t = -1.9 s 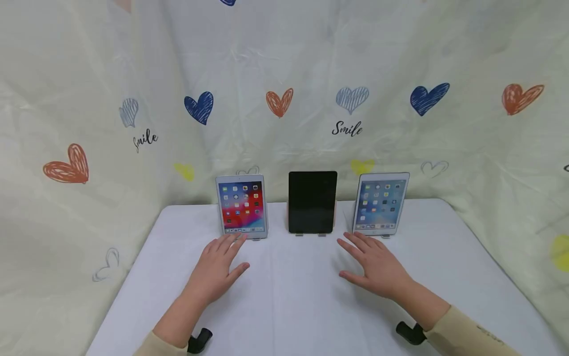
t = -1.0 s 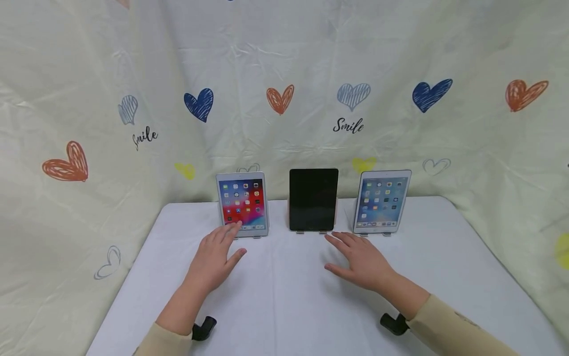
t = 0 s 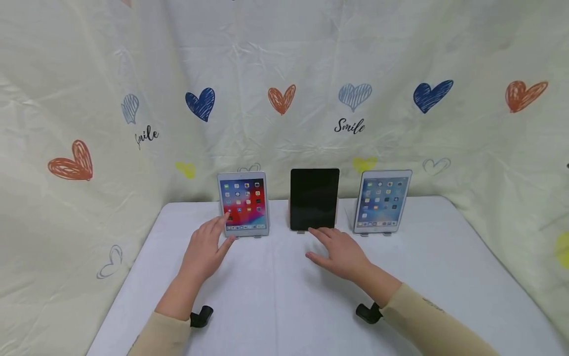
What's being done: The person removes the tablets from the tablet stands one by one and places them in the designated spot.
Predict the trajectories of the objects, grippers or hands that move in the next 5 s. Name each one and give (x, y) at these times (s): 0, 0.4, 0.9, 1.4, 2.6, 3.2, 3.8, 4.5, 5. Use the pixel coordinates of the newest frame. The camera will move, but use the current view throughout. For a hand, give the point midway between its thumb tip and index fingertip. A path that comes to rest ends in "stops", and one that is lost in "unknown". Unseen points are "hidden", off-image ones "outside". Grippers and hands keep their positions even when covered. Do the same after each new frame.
left hand: (238, 228) (233, 226) (229, 221) (225, 216) (226, 204) (228, 200) (227, 197) (226, 197) (224, 202)
right hand: (315, 243) (307, 238) (299, 233) (293, 229) (280, 214) (276, 207) stops

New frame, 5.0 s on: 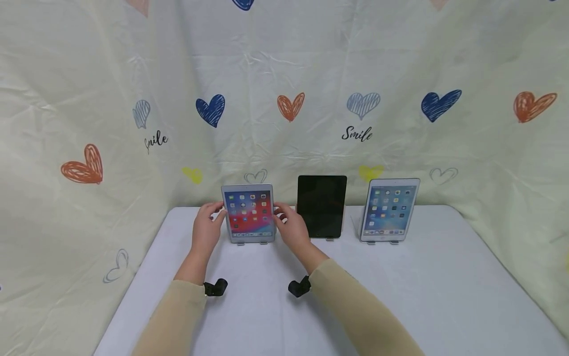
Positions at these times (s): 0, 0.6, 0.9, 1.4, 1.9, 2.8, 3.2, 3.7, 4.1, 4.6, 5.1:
white tablet with red screen: (249, 213) (249, 214) (250, 215) (250, 218) (255, 226) (251, 251) (247, 265) (244, 275) (244, 279) (244, 283) (245, 284)
left hand: (231, 207) (231, 207) (231, 207) (231, 208) (236, 212) (232, 232) (228, 246) (227, 258) (230, 263) (231, 269) (231, 270)
right hand: (279, 211) (280, 210) (280, 211) (282, 209) (289, 215) (283, 237) (279, 250) (276, 262) (276, 268) stops

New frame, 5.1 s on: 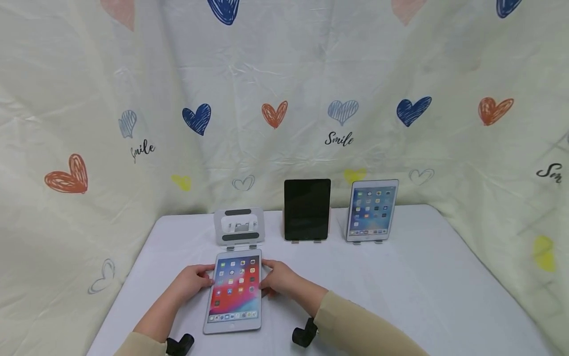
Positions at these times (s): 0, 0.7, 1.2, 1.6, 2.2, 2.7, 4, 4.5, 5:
left hand: (221, 276) (221, 276) (220, 276) (220, 275) (219, 267) (231, 258) (269, 242) (280, 230) (287, 219)
right hand: (265, 275) (266, 276) (266, 276) (268, 274) (278, 271) (291, 267) (338, 245) (341, 231) (340, 217)

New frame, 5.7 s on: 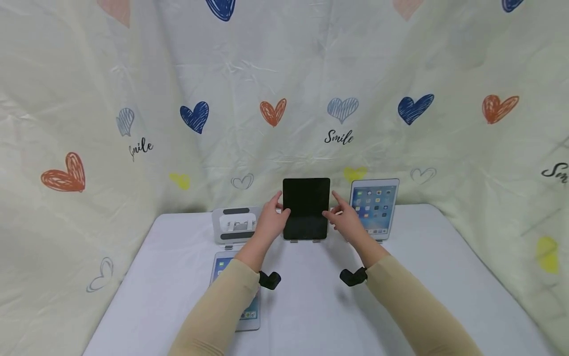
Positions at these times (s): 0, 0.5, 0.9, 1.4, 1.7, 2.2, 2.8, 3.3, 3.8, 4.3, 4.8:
black tablet: (306, 209) (306, 209) (306, 209) (307, 210) (307, 211) (307, 211) (307, 211) (307, 210) (308, 217) (307, 228) (310, 241)
left hand: (293, 200) (293, 200) (292, 202) (291, 202) (291, 202) (291, 202) (291, 202) (290, 200) (291, 207) (290, 217) (292, 227)
right hand: (336, 201) (333, 199) (335, 201) (337, 201) (337, 201) (337, 202) (338, 200) (339, 199) (338, 204) (339, 214) (339, 225)

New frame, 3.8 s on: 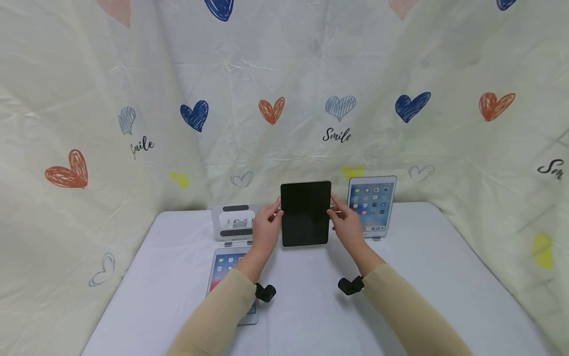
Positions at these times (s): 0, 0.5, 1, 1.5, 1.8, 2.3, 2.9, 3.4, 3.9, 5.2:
black tablet: (306, 214) (305, 225) (308, 238) (308, 250) (309, 257) (311, 266) (314, 273) stops
left hand: (289, 204) (288, 214) (290, 224) (289, 235) (290, 242) (291, 251) (294, 263) (297, 270) stops
right hand: (336, 201) (336, 211) (337, 222) (337, 234) (338, 240) (338, 249) (339, 258) (339, 261) stops

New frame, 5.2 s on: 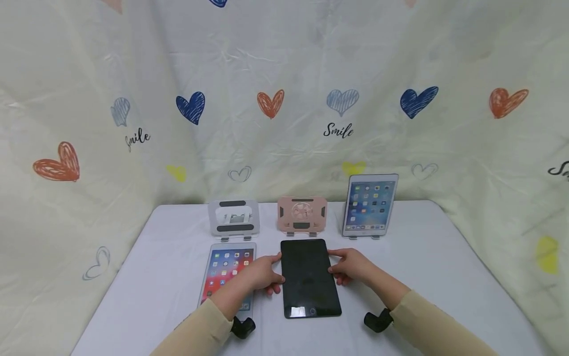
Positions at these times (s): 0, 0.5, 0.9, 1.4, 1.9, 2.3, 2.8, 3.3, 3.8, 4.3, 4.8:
left hand: (292, 269) (292, 270) (291, 269) (290, 267) (292, 259) (298, 254) (308, 244) (316, 236) (331, 225) (345, 214) (351, 205)
right hand: (336, 262) (337, 263) (337, 262) (340, 260) (344, 258) (351, 253) (361, 245) (375, 231) (389, 215) (397, 208) (401, 201)

